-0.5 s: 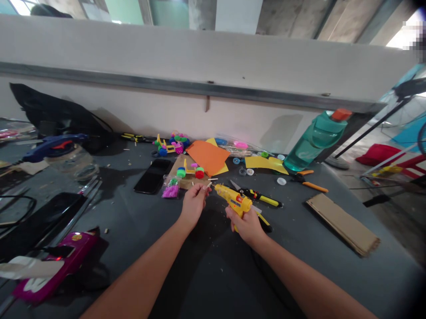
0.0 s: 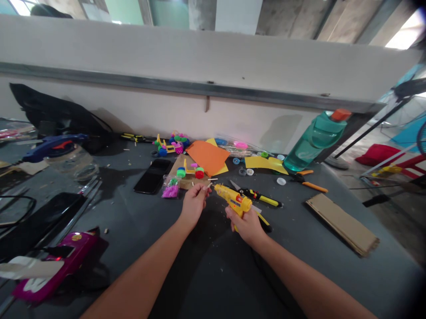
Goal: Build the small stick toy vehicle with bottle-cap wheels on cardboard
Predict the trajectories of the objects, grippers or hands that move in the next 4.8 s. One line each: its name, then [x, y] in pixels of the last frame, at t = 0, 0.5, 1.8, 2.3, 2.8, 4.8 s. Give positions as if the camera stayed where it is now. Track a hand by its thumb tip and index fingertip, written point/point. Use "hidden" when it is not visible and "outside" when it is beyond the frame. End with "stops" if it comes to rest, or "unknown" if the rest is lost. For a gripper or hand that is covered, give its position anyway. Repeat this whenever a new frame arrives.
yellow hot glue gun: [236, 200] [235, 200] [292, 182] [349, 210] [309, 210] [304, 219]
long brown cardboard piece: [342, 224] [342, 224] [342, 224] [342, 224] [310, 211] [306, 213]
right hand: [226, 208]/[228, 215] [227, 208]/[229, 216] [273, 185]/[269, 184] [348, 214]/[364, 214] [307, 218]/[320, 218] [218, 194]/[221, 187]

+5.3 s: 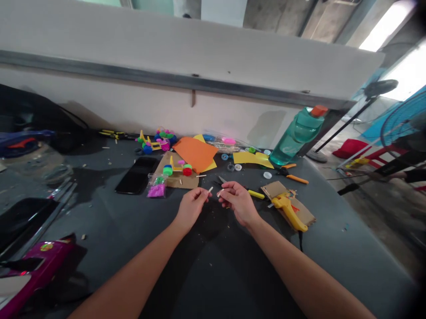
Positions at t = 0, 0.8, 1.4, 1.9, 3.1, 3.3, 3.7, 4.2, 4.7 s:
short wooden stick: [210, 190] [212, 194] [214, 196] [214, 198] stops
short wooden stick: [219, 193] [214, 197] [215, 197] [214, 198] stops
left hand: [208, 191]/[210, 196] [211, 195]/[211, 202] [212, 197]/[213, 203] stops
right hand: [221, 191]/[224, 187] [218, 195]/[219, 196] [217, 195]/[218, 196] [217, 196]/[216, 194] [218, 196]/[218, 198] [218, 195]/[219, 198] [217, 196]/[218, 198] [220, 192]/[215, 192] [217, 199]/[213, 196]

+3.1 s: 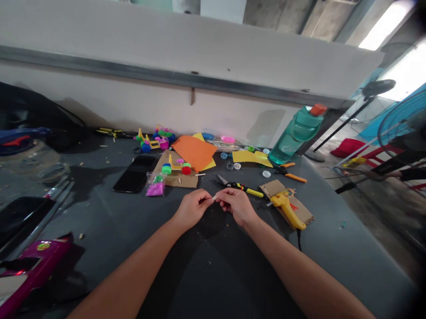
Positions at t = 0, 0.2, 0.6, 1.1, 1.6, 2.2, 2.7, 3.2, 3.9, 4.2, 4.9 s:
left hand: [213, 199]/[212, 205] [213, 199]/[212, 204] [213, 198]/[211, 204] [211, 198]/[209, 204] [210, 199]/[210, 204] [210, 198]/[211, 193] [211, 198]/[211, 199] [211, 198]/[211, 201] stops

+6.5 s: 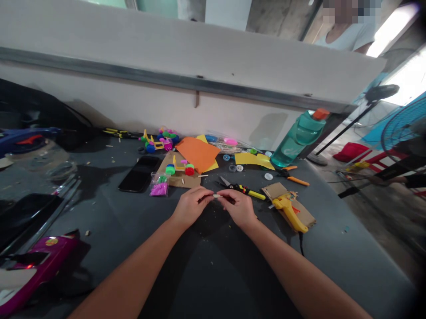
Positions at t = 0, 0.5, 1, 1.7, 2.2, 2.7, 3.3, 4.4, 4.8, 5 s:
short wooden stick: [216, 196] [216, 196] [215, 195] [216, 195] [215, 195] [215, 194] [215, 194] [198, 186] [196, 183] [195, 183]
short wooden stick: [217, 197] [216, 197] [216, 196] [217, 196] [216, 196] [216, 195] [215, 195] [198, 186] stops
left hand: [212, 197]/[215, 195] [213, 197]/[214, 198] [213, 197]/[214, 198] [212, 197]/[215, 195] [213, 197]/[215, 196] [212, 196]/[214, 196] [212, 196]/[214, 194] [179, 183]/[183, 178] [183, 181]/[187, 176] [184, 180]/[187, 177]
right hand: [220, 198]/[217, 195] [219, 196]/[217, 195] [219, 196]/[217, 195] [220, 197]/[218, 190] [219, 196]/[217, 195] [220, 196]/[216, 193] [220, 195]/[217, 194] [202, 186]/[200, 185] [201, 182]/[196, 181] [200, 182]/[196, 181]

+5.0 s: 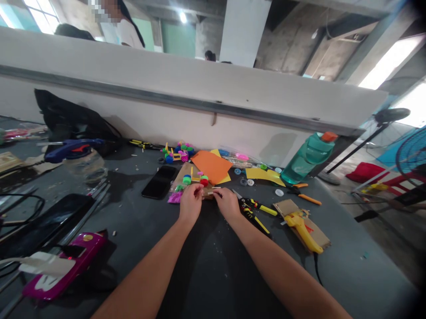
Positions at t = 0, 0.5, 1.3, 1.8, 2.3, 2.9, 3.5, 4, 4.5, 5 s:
left hand: [201, 190]/[203, 187] [202, 193]/[206, 189] [207, 191]/[209, 191] [211, 192]/[211, 199] [212, 193]/[211, 198] [211, 190]/[213, 189] [215, 193]/[214, 196] stops
right hand: [215, 193]/[211, 192] [217, 192]/[213, 191] [219, 192]/[216, 190] [219, 192]/[215, 191] [218, 191]/[217, 186] [210, 201]/[208, 201] [221, 189]/[221, 189] [219, 190]/[219, 191] stops

